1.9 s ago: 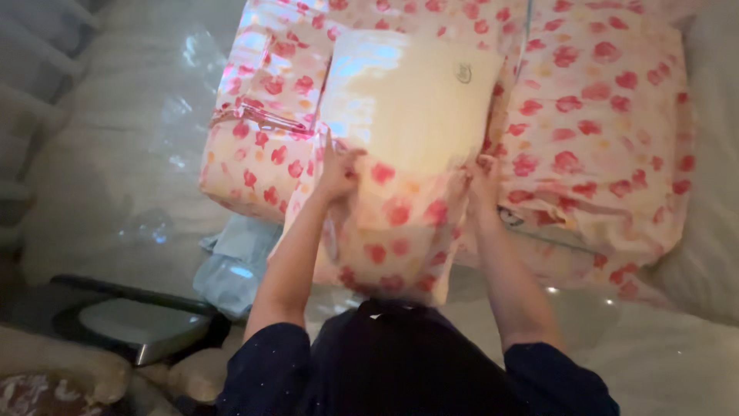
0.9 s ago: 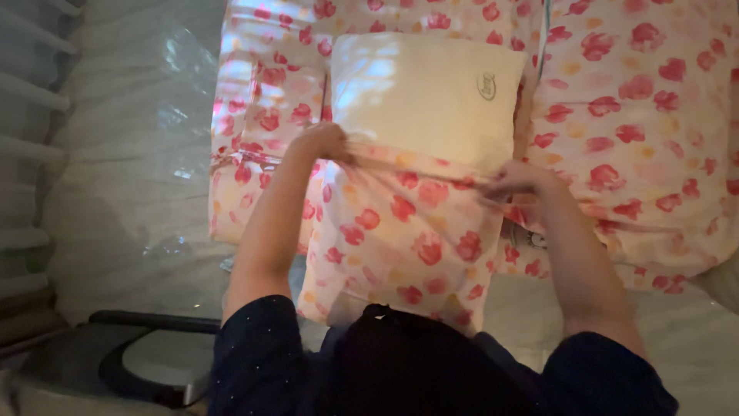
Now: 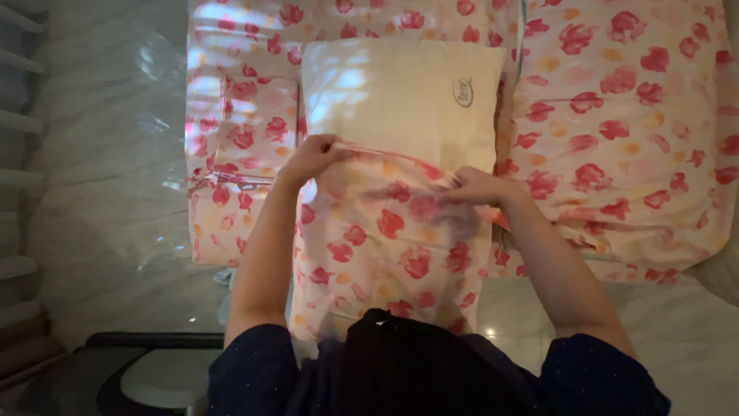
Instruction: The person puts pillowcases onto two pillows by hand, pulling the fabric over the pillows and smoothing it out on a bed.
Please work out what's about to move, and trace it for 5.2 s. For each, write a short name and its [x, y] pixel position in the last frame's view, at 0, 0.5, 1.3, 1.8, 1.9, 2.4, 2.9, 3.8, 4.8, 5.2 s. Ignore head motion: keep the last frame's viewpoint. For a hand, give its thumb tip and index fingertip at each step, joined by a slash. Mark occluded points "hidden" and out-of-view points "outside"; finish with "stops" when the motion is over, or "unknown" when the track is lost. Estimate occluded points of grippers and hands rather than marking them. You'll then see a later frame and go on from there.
white pillow: [402, 104] [395, 102] [365, 166] [345, 272] [346, 276] [364, 245] [355, 257] [342, 249] [422, 333] [400, 307]
pink floral pillowcase: [395, 237] [396, 233] [397, 283] [378, 365] [380, 363] [384, 344] [372, 323] [397, 349] [403, 391] [406, 409]
left hand: [350, 157]/[338, 158] [330, 168]/[327, 169] [305, 279]/[304, 263] [297, 355]/[274, 337] [304, 352]/[298, 339] [273, 330]/[268, 310] [280, 309]/[278, 290] [301, 356]/[302, 337] outside/[311, 392] [305, 408]/[305, 381]
right hand: [440, 198]/[460, 195] [467, 153]/[469, 169] [496, 179]/[487, 172] [442, 292]/[418, 287] [434, 296]/[417, 299] [486, 259]/[483, 258] [456, 267]/[454, 252] [462, 253]/[453, 251] [498, 320]/[496, 294] [492, 328]/[480, 307]

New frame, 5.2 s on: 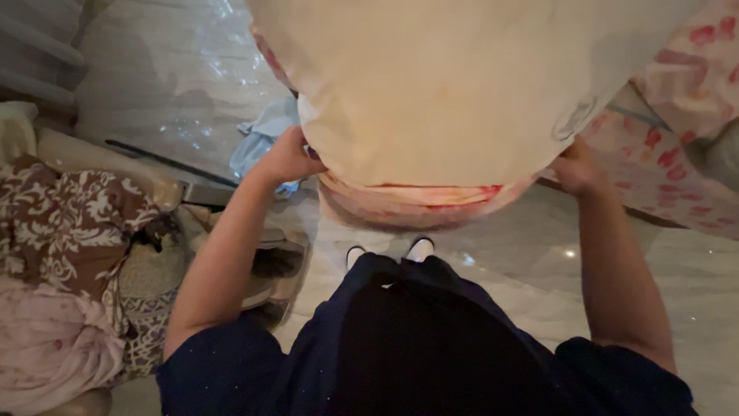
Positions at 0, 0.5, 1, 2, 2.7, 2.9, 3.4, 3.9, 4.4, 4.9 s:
white pillow: [450, 98] [429, 81] [428, 93] [429, 72] [430, 99] [425, 75] [412, 25] outside outside outside
pink floral pillowcase: [421, 203] [438, 199] [422, 223] [417, 198] [424, 191] [433, 174] [425, 156] [444, 30] [438, 17] [452, 9]
left hand: [330, 166]/[336, 146] [344, 190]/[328, 180] [327, 197]/[317, 183] [322, 153]/[318, 147] [331, 169]/[337, 155] [336, 173]/[344, 165] [325, 111]/[335, 100] outside [380, 34]/[377, 30] [378, 21]/[372, 16]
right hand: [534, 155]/[529, 135] [570, 150]/[559, 152] [530, 175]/[534, 174] [524, 139]/[524, 132] [514, 148]/[514, 132] [541, 130]/[532, 124] [518, 97]/[518, 92] outside [495, 52]/[504, 47] [512, 68]/[519, 64]

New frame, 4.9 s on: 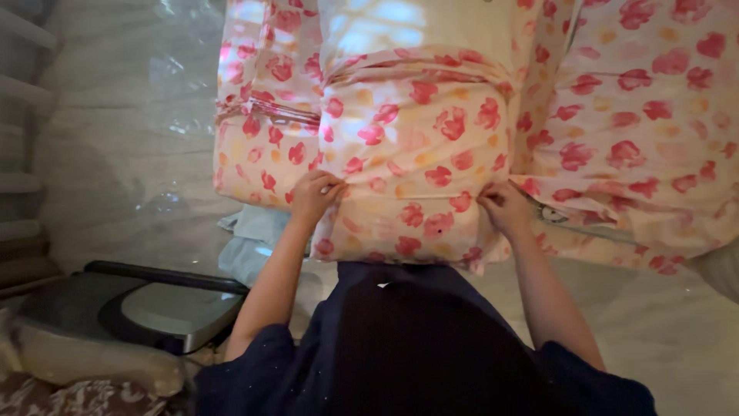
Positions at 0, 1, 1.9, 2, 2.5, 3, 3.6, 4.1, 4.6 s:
white pillow: [418, 29] [428, 27] [420, 21] [418, 20] [417, 22] [428, 28] [430, 30] [421, 47] [471, 20]
pink floral pillowcase: [413, 159] [427, 145] [418, 157] [416, 160] [415, 152] [417, 146] [414, 150] [405, 152] [410, 141]
left hand: [344, 183]/[337, 181] [354, 138]/[350, 137] [349, 121]/[346, 121] [348, 113]/[346, 109] [326, 161]/[314, 145] [316, 145]/[315, 146] [311, 139]/[308, 139] [316, 189]/[315, 189] [301, 136]/[299, 145]
right hand: [479, 199]/[485, 195] [480, 178]/[490, 164] [471, 142]/[474, 138] [463, 156]/[466, 152] [500, 151]/[511, 138] [511, 177]/[510, 180] [507, 145]/[505, 138] [505, 129]/[502, 130] [497, 179]/[496, 184]

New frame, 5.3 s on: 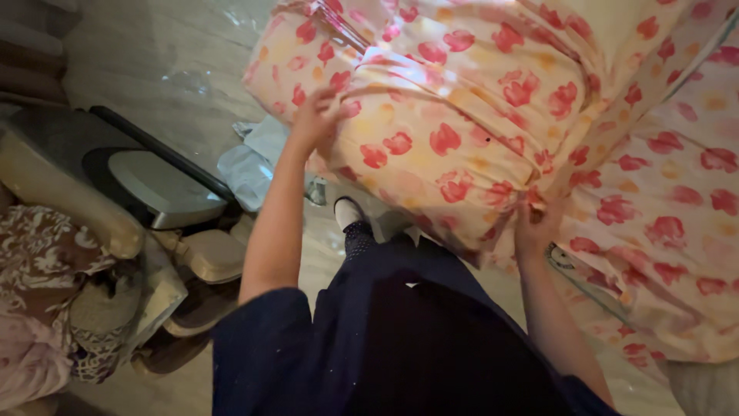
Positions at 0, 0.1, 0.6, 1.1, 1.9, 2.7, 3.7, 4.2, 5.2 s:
white pillow: [595, 21] [597, 13] [594, 10] outside outside outside outside [585, 40] [579, 42]
pink floral pillowcase: [456, 125] [459, 120] [463, 120] [451, 115] [445, 123] [434, 120] [410, 111] [437, 103] [436, 116]
left hand: [346, 109]/[336, 88] [341, 135]/[331, 113] [370, 119]/[369, 118] [336, 130]/[334, 132] [311, 157]/[319, 153] [313, 139]/[311, 129] [301, 128]/[285, 127] [430, 190]/[430, 171] [308, 133]/[315, 133]
right hand: [526, 199]/[540, 192] [500, 197]/[520, 181] [536, 160]/[539, 164] [432, 150]/[443, 140] [368, 98]/[376, 95] [362, 81]/[364, 71] [474, 122]/[485, 112] [501, 175]/[502, 170] [498, 222]/[502, 223]

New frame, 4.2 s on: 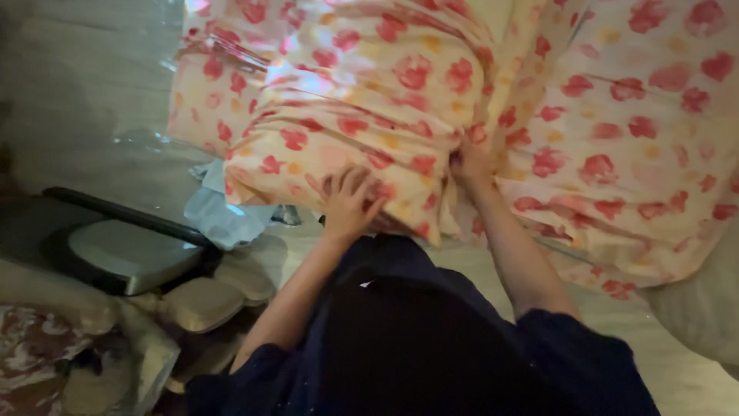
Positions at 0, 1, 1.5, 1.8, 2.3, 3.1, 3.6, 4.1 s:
white pillow: [485, 14] [481, 15] outside outside outside outside outside outside
pink floral pillowcase: [369, 110] [374, 121] [383, 108] [360, 87] [377, 92] [346, 71] [351, 79] [313, 62]
left hand: [385, 197]/[378, 180] [257, 173]/[265, 171] [287, 165]/[285, 153] [263, 136]/[264, 119] [307, 147]/[298, 136] [269, 121]/[261, 96] [232, 118]/[204, 95] [334, 169]/[327, 159]
right hand: [455, 156]/[454, 152] [465, 203]/[468, 202] [450, 155]/[475, 138] [397, 127]/[415, 100] [283, 3]/outside outside [462, 60]/[478, 58] [440, 66]/[433, 64]

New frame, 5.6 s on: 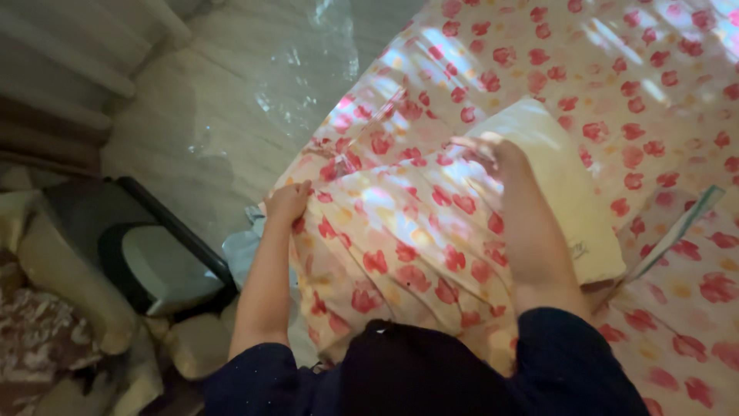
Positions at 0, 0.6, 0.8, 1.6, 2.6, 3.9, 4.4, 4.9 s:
white pillow: [548, 179] [530, 127] [544, 168] [562, 177] [576, 219] [552, 266] [552, 252] [533, 228]
pink floral pillowcase: [404, 243] [407, 228] [398, 225] [416, 225] [409, 218] [395, 238] [396, 232] [377, 211]
left hand: [304, 184]/[301, 190] [271, 184]/[252, 172] [292, 243]/[279, 239] [335, 324]/[335, 316] [252, 269]/[262, 254] [420, 142]/[427, 115] [459, 319]/[469, 293] [314, 267]/[285, 281]
right hand: [470, 138]/[469, 144] [525, 145]/[524, 151] [520, 222]/[518, 228] [575, 252]/[571, 251] [662, 270]/[652, 275] [703, 208]/[686, 207] [480, 262]/[466, 259] [466, 312]/[463, 314]

